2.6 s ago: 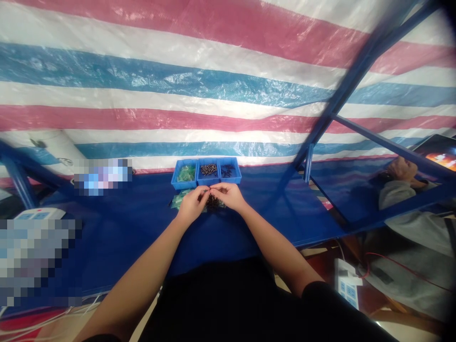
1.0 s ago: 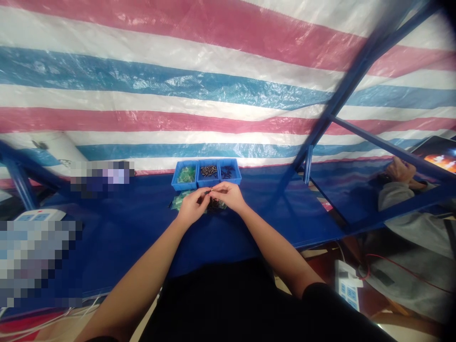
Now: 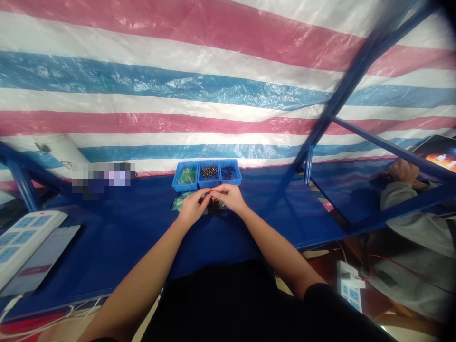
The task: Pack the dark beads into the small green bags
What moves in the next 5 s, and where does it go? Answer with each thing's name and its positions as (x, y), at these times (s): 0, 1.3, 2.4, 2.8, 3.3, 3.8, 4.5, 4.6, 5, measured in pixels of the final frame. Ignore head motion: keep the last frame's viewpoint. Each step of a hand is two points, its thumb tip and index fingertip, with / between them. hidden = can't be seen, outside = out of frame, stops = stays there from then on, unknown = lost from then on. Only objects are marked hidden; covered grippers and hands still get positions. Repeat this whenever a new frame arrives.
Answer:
right hand: (212, 194)/(212, 192) (213, 193)/(211, 188) (212, 193)/(209, 194) (213, 194)/(212, 193) (216, 189)/(217, 190) (212, 194)/(212, 193) (226, 172)/(220, 167) (224, 176)/(218, 175) (225, 191)/(223, 191)

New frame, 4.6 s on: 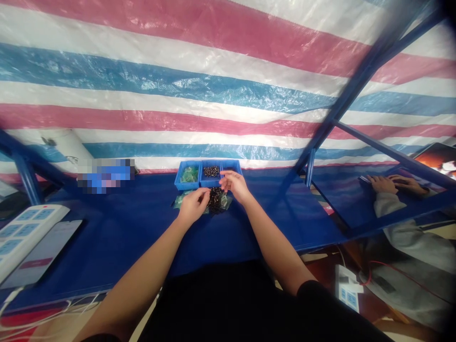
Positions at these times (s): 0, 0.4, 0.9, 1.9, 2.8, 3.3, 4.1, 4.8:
right hand: (226, 176)/(220, 175) (226, 191)/(224, 191) (225, 194)/(223, 193) (224, 194)/(223, 194) (226, 195)/(223, 193) (227, 194)/(226, 193) (217, 194)/(215, 192) (217, 194)/(213, 193)

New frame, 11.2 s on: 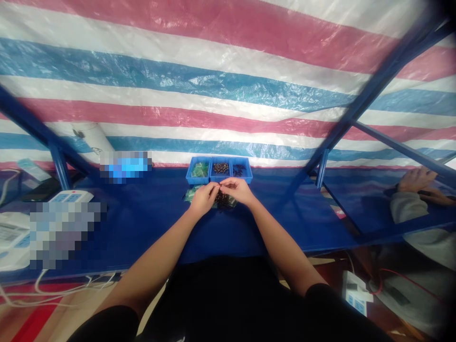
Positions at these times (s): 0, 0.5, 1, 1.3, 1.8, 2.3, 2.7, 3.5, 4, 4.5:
right hand: (222, 189)/(221, 184) (221, 190)/(220, 184) (222, 188)/(220, 184) (221, 190)/(220, 183) (221, 189)/(220, 185) (227, 181)/(225, 171) (238, 187)/(236, 186) (230, 188)/(227, 186) (226, 191)/(223, 188) (226, 191)/(223, 187)

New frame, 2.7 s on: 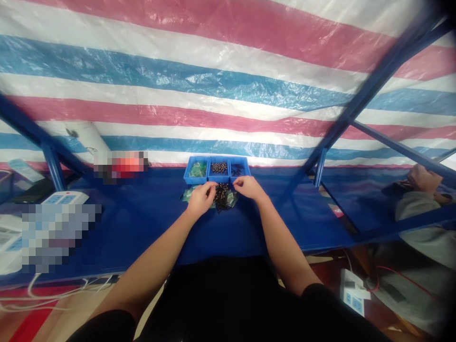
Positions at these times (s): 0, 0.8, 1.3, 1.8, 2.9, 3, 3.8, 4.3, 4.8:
right hand: (237, 188)/(234, 186) (228, 189)/(226, 186) (225, 191)/(221, 188) stops

